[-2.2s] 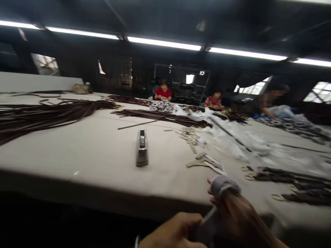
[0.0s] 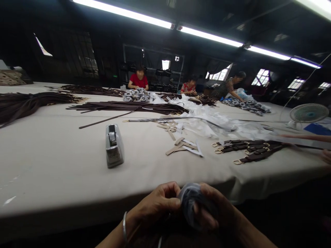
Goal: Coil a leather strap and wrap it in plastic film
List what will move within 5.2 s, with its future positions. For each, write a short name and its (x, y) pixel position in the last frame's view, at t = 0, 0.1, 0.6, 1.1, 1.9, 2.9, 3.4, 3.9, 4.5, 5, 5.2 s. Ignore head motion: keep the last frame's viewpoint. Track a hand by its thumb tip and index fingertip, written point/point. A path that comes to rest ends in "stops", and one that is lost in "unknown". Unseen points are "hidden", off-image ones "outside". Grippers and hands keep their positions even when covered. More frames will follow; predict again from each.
coiled leather strap in plastic film: (195, 205) (196, 205) (188, 198) (168, 168) (169, 166) (169, 162) (169, 161) (163, 155) (165, 159) (170, 164) (174, 168)
beige paper strip: hidden hidden hidden hidden hidden hidden (184, 136) (174, 145) (175, 162) (173, 167) (173, 169)
left hand: (184, 203)/(179, 199) (184, 207)/(181, 200) (184, 208)/(185, 199) (164, 178)/(167, 180) (165, 173)/(168, 172) (163, 171)/(166, 169) (168, 167)/(167, 167) (159, 157)/(160, 160) (161, 162)/(162, 161) (165, 167)/(166, 159) (170, 171)/(171, 165)
right hand: (200, 186)/(194, 217) (201, 184)/(196, 213) (190, 175)/(186, 190) (171, 163)/(171, 164) (167, 163)/(165, 162) (180, 138)/(176, 137) (180, 133)/(178, 133) (181, 152)/(178, 146) (175, 163)/(178, 166) (171, 167)/(165, 165) (171, 169)/(164, 167)

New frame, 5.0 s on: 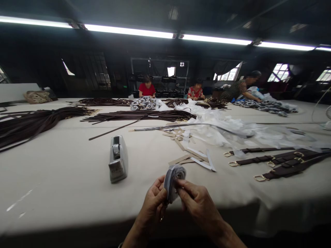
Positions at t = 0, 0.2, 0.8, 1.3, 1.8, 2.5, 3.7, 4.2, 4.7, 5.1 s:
coiled leather strap in plastic film: (174, 182) (179, 187) (173, 177) (171, 176) (171, 176) (172, 177) (174, 175) (175, 192) (103, 211) (60, 220)
beige paper strip: (179, 185) (178, 188) (177, 193) (172, 184) (174, 181) (174, 183) hidden (172, 184) hidden hidden
left hand: (168, 187)/(171, 175) (174, 193)/(176, 183) (171, 188)/(174, 185) (169, 190)/(174, 186) (172, 189)/(176, 191) (172, 192)/(173, 192) (173, 183)/(175, 183) (176, 187)/(177, 187) (90, 222)/(99, 218) (43, 234)/(55, 227)
right hand: (176, 187)/(169, 183) (175, 189)/(168, 185) (177, 200)/(176, 192) (170, 180)/(174, 184) (175, 175)/(177, 181) (174, 187)/(173, 180) (177, 181)/(170, 184) (179, 188)/(171, 185) (132, 172)/(133, 170) (108, 160)/(115, 162)

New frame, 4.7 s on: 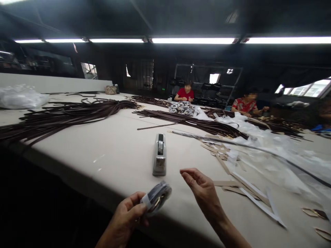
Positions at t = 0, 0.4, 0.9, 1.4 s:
coiled leather strap in plastic film: (157, 198) (126, 185) (134, 179) (150, 183)
piece of clear adhesive tape: hidden (160, 155) (160, 170) (146, 198)
left hand: (151, 202)/(152, 202) (119, 191)/(121, 189) (125, 184)/(129, 181) (146, 192)/(148, 190)
right hand: (183, 173)/(180, 171) (159, 153)/(162, 156) (161, 167)/(164, 171) (145, 200)/(154, 208)

